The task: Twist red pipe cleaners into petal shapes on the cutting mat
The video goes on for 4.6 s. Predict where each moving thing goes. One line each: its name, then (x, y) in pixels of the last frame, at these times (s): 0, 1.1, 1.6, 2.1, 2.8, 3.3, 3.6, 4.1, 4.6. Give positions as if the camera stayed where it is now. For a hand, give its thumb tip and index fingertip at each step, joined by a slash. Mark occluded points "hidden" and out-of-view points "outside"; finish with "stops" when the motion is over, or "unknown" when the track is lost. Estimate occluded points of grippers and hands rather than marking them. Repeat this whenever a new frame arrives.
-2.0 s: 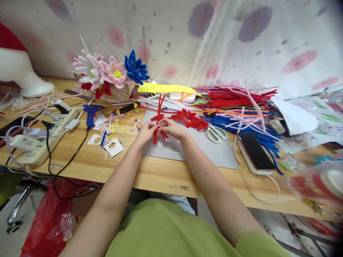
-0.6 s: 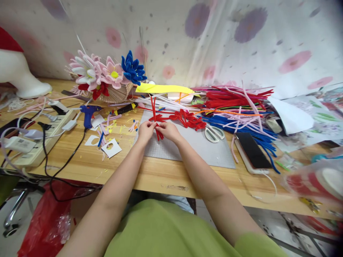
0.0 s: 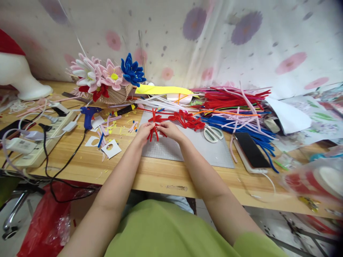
left hand: (157, 123)/(156, 127) (156, 121)/(159, 123) (159, 124)/(163, 124) (162, 125)/(163, 126) (160, 125)/(164, 126) (160, 128)/(162, 129) (159, 125)/(160, 128) (160, 131)/(160, 133) (159, 124)/(161, 123)
right hand: (157, 127)/(159, 132) (153, 130)/(154, 132) (157, 120)/(159, 123) (156, 123)/(159, 125) (158, 119)/(158, 122) (158, 118)/(159, 121) (156, 122)/(157, 122) (156, 124)/(156, 122) (155, 130)/(155, 129)

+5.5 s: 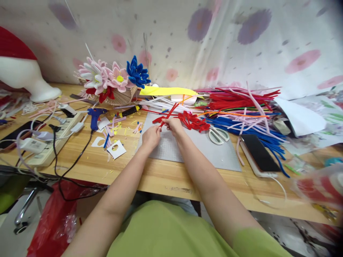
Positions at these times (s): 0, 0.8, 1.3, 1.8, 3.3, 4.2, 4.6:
left hand: (160, 129)/(162, 133) (159, 129)/(160, 131) (159, 127)/(161, 130) (161, 127)/(160, 128) (159, 123)/(156, 125) (159, 124)/(162, 122) (161, 123)/(160, 125)

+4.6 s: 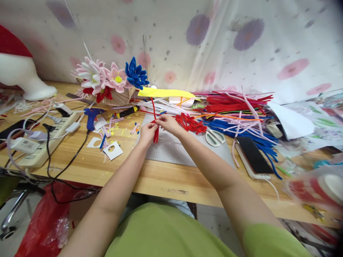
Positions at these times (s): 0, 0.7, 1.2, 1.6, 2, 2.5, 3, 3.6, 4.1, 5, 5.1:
red pipe cleaner bunch: (156, 126) (156, 132) (157, 128) (161, 127) (159, 130) (158, 129) (161, 134) (161, 135) (162, 134) (166, 133) (166, 134)
left hand: (159, 124)/(158, 126) (154, 124)/(154, 126) (155, 121)/(156, 122) (156, 125)/(158, 124) (160, 126)/(159, 124) (158, 124)/(155, 123) (158, 122)/(158, 123) (159, 122)/(159, 124) (157, 120)/(160, 125) (150, 119)/(153, 123) (153, 121)/(154, 123)
right hand: (156, 122)/(157, 123) (158, 132)/(155, 136) (158, 128)/(155, 127) (161, 127)/(158, 128) (160, 126)/(157, 126) (154, 132)/(152, 128) (155, 135)/(156, 137) (156, 128)/(159, 136) (156, 125)/(157, 132) (161, 126)/(162, 132) (160, 128)/(160, 134)

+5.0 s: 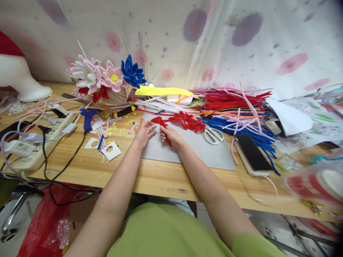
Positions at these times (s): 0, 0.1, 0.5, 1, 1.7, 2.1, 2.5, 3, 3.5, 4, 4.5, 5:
red pipe cleaner bunch: (165, 132) (164, 133) (159, 134) (157, 130) (162, 123) (160, 127) (165, 131) (165, 132) (165, 130) (164, 128) (163, 122) (164, 124)
left hand: (147, 118)/(151, 122) (150, 121)/(152, 122) (159, 122)/(162, 126) (156, 123)/(154, 125) (163, 118)/(165, 121) (162, 121)/(164, 124) (168, 127)/(168, 131) (166, 130)/(169, 132) (166, 132)/(168, 132) (164, 131)/(165, 132) (165, 124)/(164, 129) (165, 130)/(164, 133)
right hand: (159, 125)/(160, 131) (157, 127)/(158, 133) (155, 130)/(157, 135) (155, 130)/(156, 134) (159, 125)/(160, 128) (159, 131)/(159, 133) (167, 125)/(166, 126) (168, 123)/(171, 128) (165, 128)/(165, 130) (167, 122)/(162, 125) (160, 120)/(160, 123) (166, 117)/(163, 122)

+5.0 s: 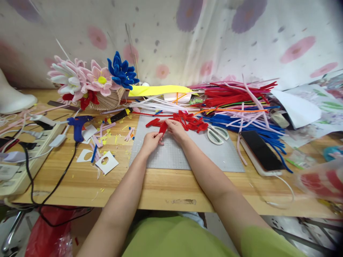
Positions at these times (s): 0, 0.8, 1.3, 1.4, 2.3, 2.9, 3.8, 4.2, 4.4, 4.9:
left hand: (164, 133)/(163, 137) (164, 135)/(163, 139) (164, 144)/(166, 140) (166, 143)/(166, 140) (163, 134)/(165, 135) (163, 133)/(164, 133) (162, 132)/(163, 130) stops
right hand: (164, 120)/(161, 125) (158, 130)/(159, 133) (159, 130)/(160, 133) (159, 130)/(160, 132) (166, 119)/(154, 129) (165, 123)/(154, 133) (160, 128)/(161, 130) (158, 128)/(163, 131) (156, 127)/(161, 130) (156, 128)/(166, 133)

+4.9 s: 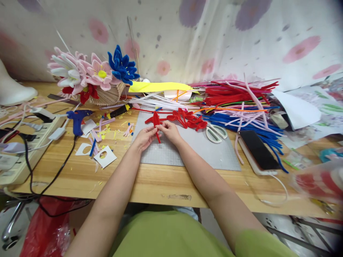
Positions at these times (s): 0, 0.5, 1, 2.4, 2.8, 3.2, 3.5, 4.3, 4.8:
red pipe cleaner bunch: (157, 125) (155, 125) (156, 126) (157, 126) (157, 126) (158, 126) (160, 128) (166, 130) (164, 131)
left hand: (159, 129)/(159, 127) (157, 130)/(158, 127) (158, 130)/(160, 128) (160, 130)/(159, 130) (157, 129)/(159, 129) (159, 130)/(161, 130) (161, 131)/(161, 133) (167, 130)/(168, 131) (163, 131)/(163, 131)
right hand: (155, 124)/(165, 129) (156, 126)/(161, 132) (156, 125)/(164, 130) (159, 125)/(162, 129) (160, 124)/(158, 123) (159, 125)/(163, 127) (158, 126)/(159, 127) (163, 120)/(168, 127) (164, 124)/(167, 127)

